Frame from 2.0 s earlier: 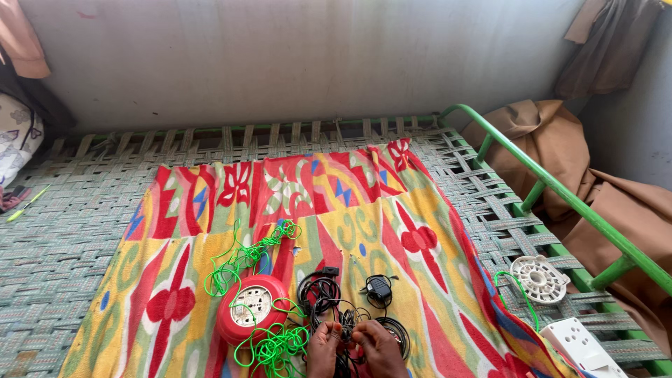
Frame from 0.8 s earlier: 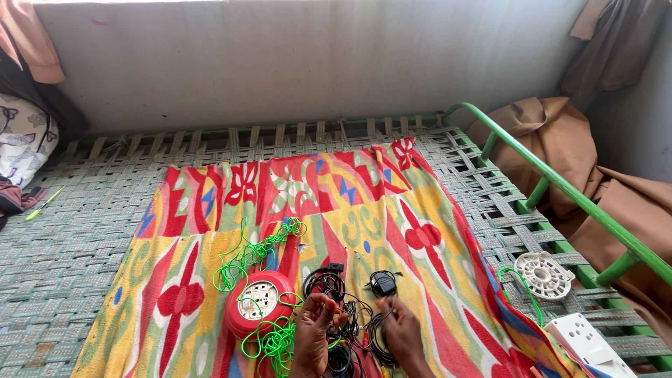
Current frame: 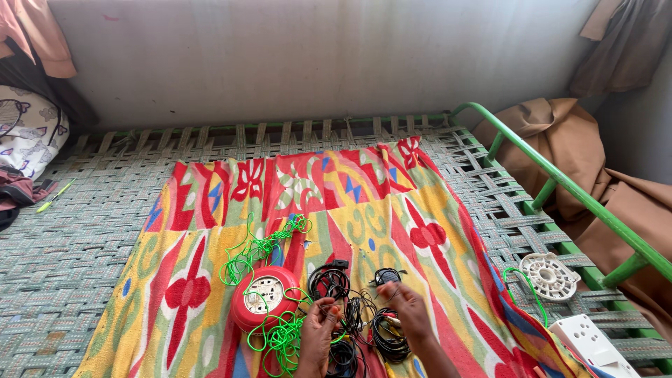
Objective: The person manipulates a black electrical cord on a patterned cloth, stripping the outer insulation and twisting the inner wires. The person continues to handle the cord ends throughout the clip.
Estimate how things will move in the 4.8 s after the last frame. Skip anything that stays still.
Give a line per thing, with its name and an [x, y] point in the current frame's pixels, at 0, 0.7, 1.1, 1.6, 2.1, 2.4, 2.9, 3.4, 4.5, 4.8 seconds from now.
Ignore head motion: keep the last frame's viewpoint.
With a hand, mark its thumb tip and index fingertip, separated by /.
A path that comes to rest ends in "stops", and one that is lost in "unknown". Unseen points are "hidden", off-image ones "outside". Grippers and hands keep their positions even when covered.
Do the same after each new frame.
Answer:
thin black wire: [360, 295] [360, 309] [361, 305] [355, 306] [388, 304] [384, 309] [387, 310] [378, 310] [351, 309] [356, 306]
left hand: [335, 305]/[334, 300] [362, 324]/[352, 305] [337, 306]/[334, 306] [328, 313]/[322, 314] [306, 302]/[311, 304] [374, 350]/[369, 333] [342, 328]/[334, 324] [284, 314]/[291, 312] [328, 316]/[329, 302] [318, 307]/[318, 303]
right hand: [390, 286]/[380, 296] [363, 310]/[360, 307] [387, 301]/[381, 308] [386, 302]/[380, 303] [402, 303]/[397, 304] [399, 291]/[394, 293] [424, 283]/[421, 283] [429, 293]/[426, 295] [367, 312]/[363, 320] [382, 303]/[375, 311]

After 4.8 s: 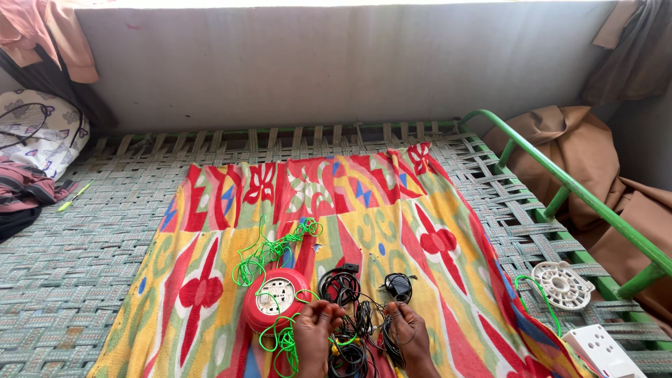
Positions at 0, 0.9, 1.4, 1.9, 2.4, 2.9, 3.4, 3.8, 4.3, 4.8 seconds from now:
thin black wire: [365, 308] [358, 310] [344, 307] [358, 313] [358, 296] [363, 310] [353, 313] [357, 316] [375, 321] [372, 323]
left hand: [328, 307]/[328, 303] [346, 312]/[341, 306] [319, 303]/[328, 296] [273, 295]/[306, 271] [316, 312]/[292, 293] [349, 315]/[356, 304] [305, 307]/[308, 304] [300, 315]/[292, 301] [366, 327]/[367, 321] [368, 328]/[368, 325]
right hand: [391, 305]/[384, 313] [363, 325]/[371, 287] [376, 334]/[364, 309] [371, 323]/[367, 319] [408, 286]/[399, 282] [372, 317]/[368, 323] [395, 323]/[393, 332] [390, 326]/[386, 325] [387, 321]/[381, 316] [381, 322]/[379, 322]

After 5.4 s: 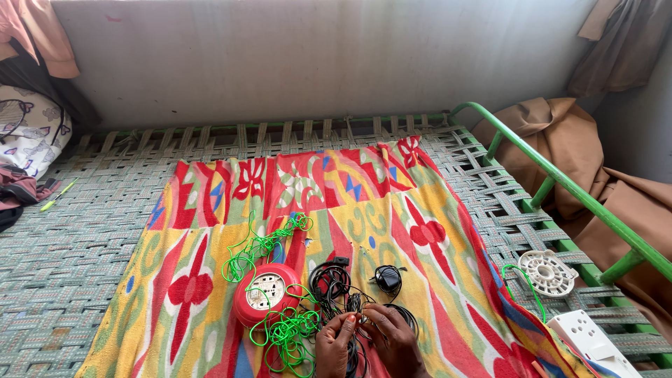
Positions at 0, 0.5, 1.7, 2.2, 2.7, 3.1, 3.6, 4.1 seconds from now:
thin black wire: [357, 314] [360, 316] [356, 322] [352, 325] [353, 323] [356, 330] stops
left hand: [351, 317]/[357, 315] [358, 323]/[360, 318] [349, 321]/[351, 319] [348, 321]/[352, 325] [348, 324]/[353, 326] [352, 327]/[353, 330] [346, 329]/[350, 326] [350, 331]/[352, 333]
right hand: [364, 325]/[366, 308] [362, 326]/[362, 312] [358, 325]/[357, 323] [357, 327]/[354, 328] [360, 322]/[360, 319] [359, 329]/[359, 326] stops

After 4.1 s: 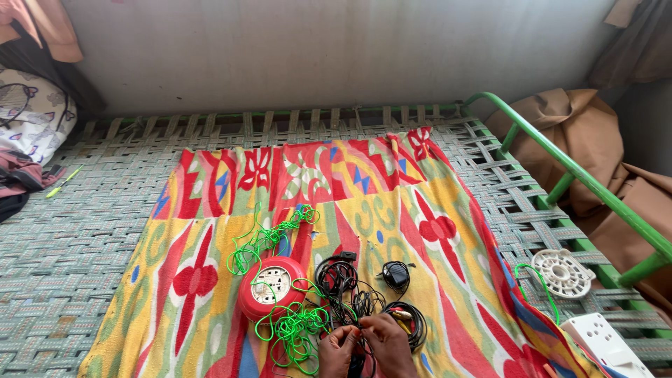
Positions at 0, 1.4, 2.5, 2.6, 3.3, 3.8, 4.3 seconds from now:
thin black wire: [360, 329] [363, 324] [368, 320] [367, 320] [359, 324] [371, 319] [369, 322]
left hand: [357, 330]/[359, 331] [359, 327]/[360, 329] [363, 326]/[364, 320] [365, 325]/[363, 319] [362, 327]/[360, 322] [366, 321]/[367, 320] [361, 321]/[366, 324]
right hand: [364, 332]/[362, 326] [367, 330]/[367, 318] [375, 320]/[373, 318] [374, 320]/[372, 318] [368, 330]/[364, 325] [375, 321]/[372, 320] [376, 326]/[378, 322]

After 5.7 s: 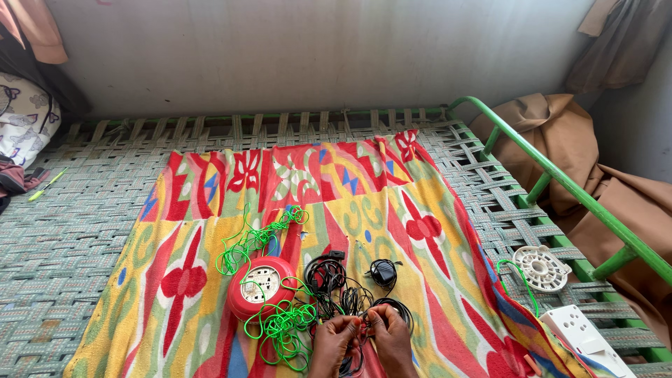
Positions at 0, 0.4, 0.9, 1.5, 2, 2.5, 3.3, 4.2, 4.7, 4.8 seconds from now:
right hand: [371, 312]/[368, 315] [369, 316]/[366, 314] [373, 313]/[369, 312] [365, 324]/[363, 316] [369, 317]/[369, 314] [367, 327]/[365, 306] [368, 319]/[364, 313] stops

